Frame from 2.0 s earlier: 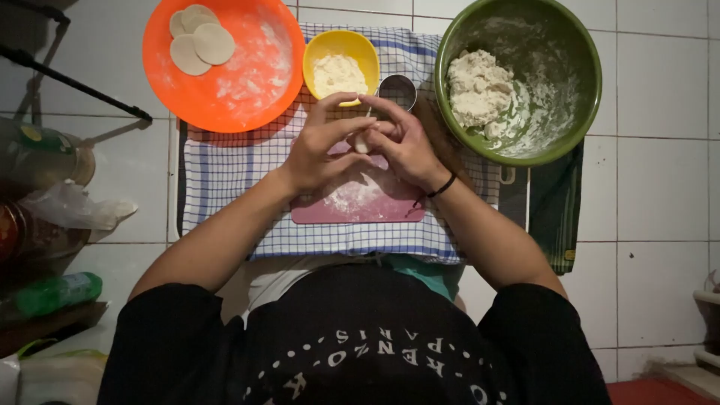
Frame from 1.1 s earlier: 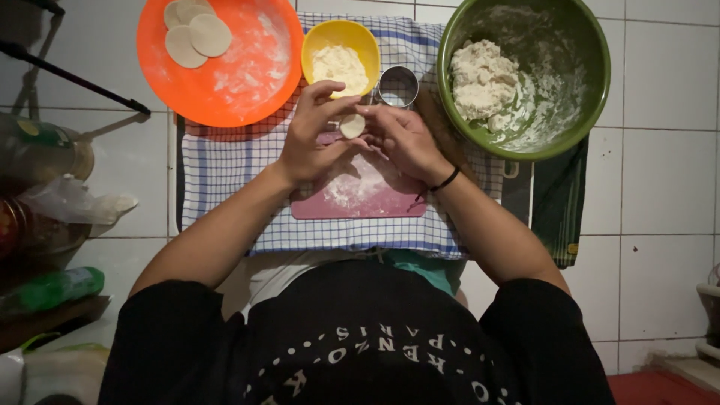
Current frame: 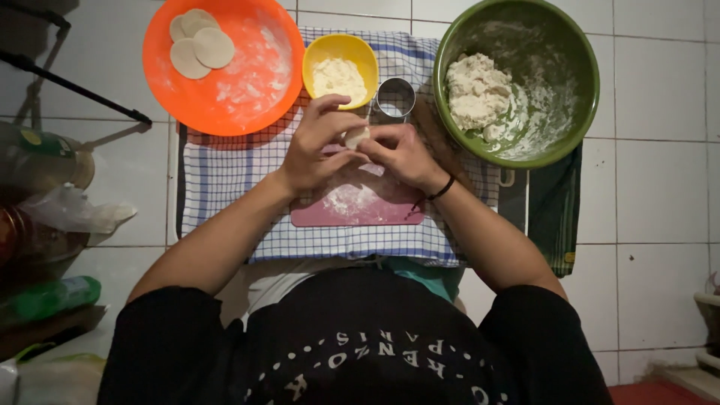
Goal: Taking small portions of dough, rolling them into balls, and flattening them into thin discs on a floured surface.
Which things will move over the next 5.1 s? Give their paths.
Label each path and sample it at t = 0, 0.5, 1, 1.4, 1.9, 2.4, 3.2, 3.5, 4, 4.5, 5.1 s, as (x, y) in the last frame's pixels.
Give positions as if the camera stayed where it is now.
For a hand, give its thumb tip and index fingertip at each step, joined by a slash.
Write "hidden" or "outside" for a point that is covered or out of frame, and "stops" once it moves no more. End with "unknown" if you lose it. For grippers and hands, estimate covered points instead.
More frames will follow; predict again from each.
right hand: (356, 147)/(362, 158) (360, 145)/(362, 160) (361, 140)/(367, 158) (357, 146)/(367, 166) (354, 150)/(368, 170) (356, 145)/(371, 165) (361, 134)/(374, 162) (359, 132)/(371, 159) (358, 140)/(367, 159) stops

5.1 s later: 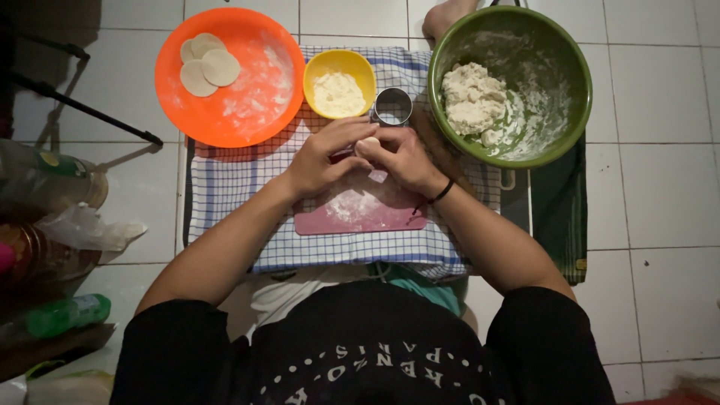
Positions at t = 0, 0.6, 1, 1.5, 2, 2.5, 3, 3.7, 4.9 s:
left hand: (369, 165)/(375, 129) (373, 169)/(378, 129) (362, 153)/(374, 126) (356, 150)/(368, 122) (366, 159)/(371, 124) (367, 163)/(371, 124) stops

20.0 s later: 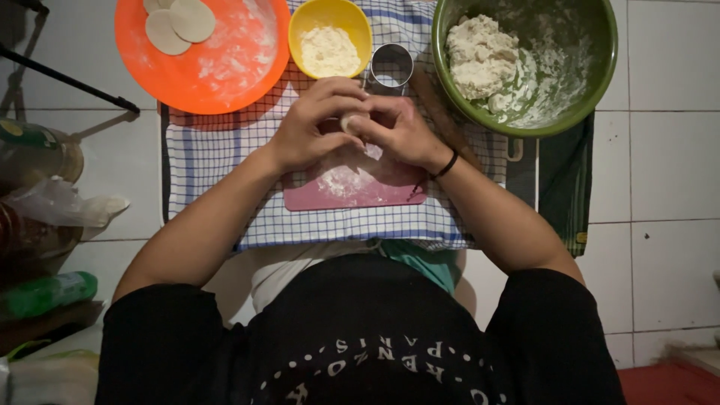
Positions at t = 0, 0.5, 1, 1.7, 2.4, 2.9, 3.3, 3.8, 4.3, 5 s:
left hand: (366, 144)/(369, 106) (366, 143)/(366, 106) (367, 141)/(370, 107) (365, 143)/(367, 95) (366, 144)/(369, 98) (368, 143)/(370, 105) (369, 145)/(369, 102) (352, 141)/(366, 116) (355, 132)/(360, 96) (363, 145)/(360, 110)
right hand: (347, 127)/(351, 130) (348, 128)/(353, 131) (346, 122)/(352, 136) (351, 129)/(365, 148) (350, 127)/(363, 140) (348, 132)/(351, 129) (349, 131)/(358, 133) (354, 134)/(351, 127) (366, 111)/(365, 120) (353, 130)/(349, 133)

